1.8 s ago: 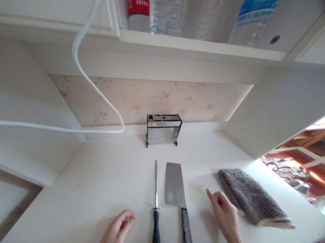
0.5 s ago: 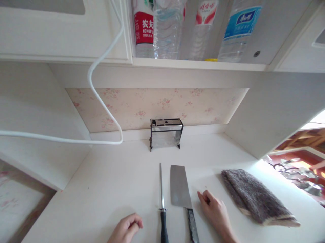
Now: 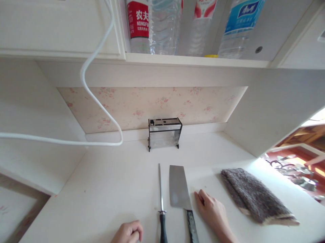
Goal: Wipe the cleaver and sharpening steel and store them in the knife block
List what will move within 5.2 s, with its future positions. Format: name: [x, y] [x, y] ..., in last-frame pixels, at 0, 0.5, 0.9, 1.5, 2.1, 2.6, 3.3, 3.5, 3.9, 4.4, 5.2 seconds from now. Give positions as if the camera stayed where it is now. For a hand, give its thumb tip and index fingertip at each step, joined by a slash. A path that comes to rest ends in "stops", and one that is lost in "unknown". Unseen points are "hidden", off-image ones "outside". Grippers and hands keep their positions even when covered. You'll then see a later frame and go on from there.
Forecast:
steel cleaver with dark handle: [181, 197] [181, 197] [181, 197] [181, 197] [181, 197] [181, 197] [181, 197] [181, 197] [181, 197] [185, 186] [182, 111]
right hand: [197, 194]/[201, 204] [196, 195]/[199, 202] [196, 196]/[199, 203] [196, 179]/[202, 188] [179, 129]/[184, 126] [177, 132]/[178, 124] [200, 175]/[197, 177] [195, 177]/[192, 177] [191, 196]/[192, 187] [207, 212]/[201, 208] [196, 98]/[200, 96]

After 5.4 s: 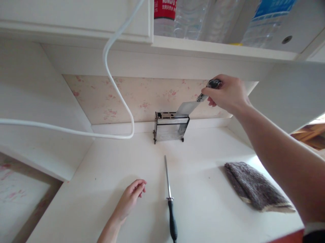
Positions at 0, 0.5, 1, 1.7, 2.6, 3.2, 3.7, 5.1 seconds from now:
steel cleaver with dark handle: [193, 105] [185, 110] [184, 109] [228, 111] stops
black-handled sharpening steel: [170, 198] [170, 198] [170, 198] [173, 178] [164, 89] [176, 94] [171, 107] [218, 109]
metal knife block with black frame: [171, 128] [171, 128] [171, 128] [171, 128] [171, 128] [171, 128] [171, 128] [195, 126]
left hand: [145, 183]/[147, 183] [145, 184]/[147, 183] [156, 202]/[165, 194] [176, 185]/[180, 188] [168, 78]/[161, 79] [183, 89]/[179, 78] [177, 108]/[173, 100] [187, 127]/[182, 120]
right hand: [205, 91]/[209, 89] [186, 102]/[189, 101] [184, 112]/[189, 104] [189, 167]/[186, 167] [188, 167]/[186, 167] [188, 167]/[185, 167] [188, 166]/[185, 167] [213, 117]/[212, 115]

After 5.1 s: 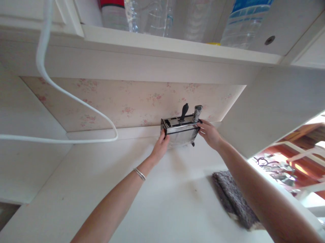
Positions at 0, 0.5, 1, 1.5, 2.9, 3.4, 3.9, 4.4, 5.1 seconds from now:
metal knife block with black frame: [180, 133] [198, 132] [197, 132] [194, 133] stops
right hand: [197, 124]/[197, 122] [215, 129]/[215, 124] [211, 133]/[214, 125] [222, 195]/[225, 182] [139, 202]/[136, 206] stops

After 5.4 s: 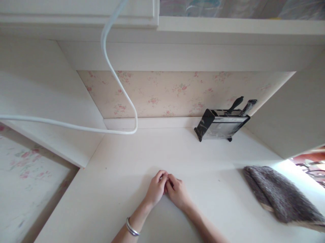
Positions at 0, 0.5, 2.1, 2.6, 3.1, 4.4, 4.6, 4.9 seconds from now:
black-handled sharpening steel: [235, 105] [235, 105] [235, 105] [235, 105] [235, 105] [235, 105] [171, 107] [177, 97]
metal knife block with black frame: [221, 126] [221, 126] [223, 125] [216, 127] [187, 124] [168, 129] stops
left hand: [167, 173]/[169, 177] [168, 173]/[170, 177] [209, 120]/[211, 127] unknown
right hand: [167, 180]/[164, 183] [167, 180]/[164, 184] [239, 121]/[240, 120] [232, 130]/[233, 123] [204, 129]/[203, 120] [183, 188]/[178, 189] stops

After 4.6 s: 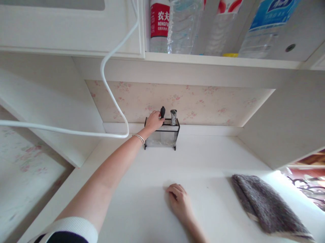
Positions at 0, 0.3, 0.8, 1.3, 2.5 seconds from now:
black-handled sharpening steel: [162, 114] [165, 106] [162, 97] [150, 97] hidden
left hand: [164, 119]/[163, 117] [166, 106]/[166, 103] [163, 92]/[160, 85] [150, 96]/[139, 86] unknown
right hand: [171, 192]/[165, 193] [172, 191]/[166, 192] [172, 192]/[166, 193] [172, 191]/[166, 192] [167, 122]/[170, 120]

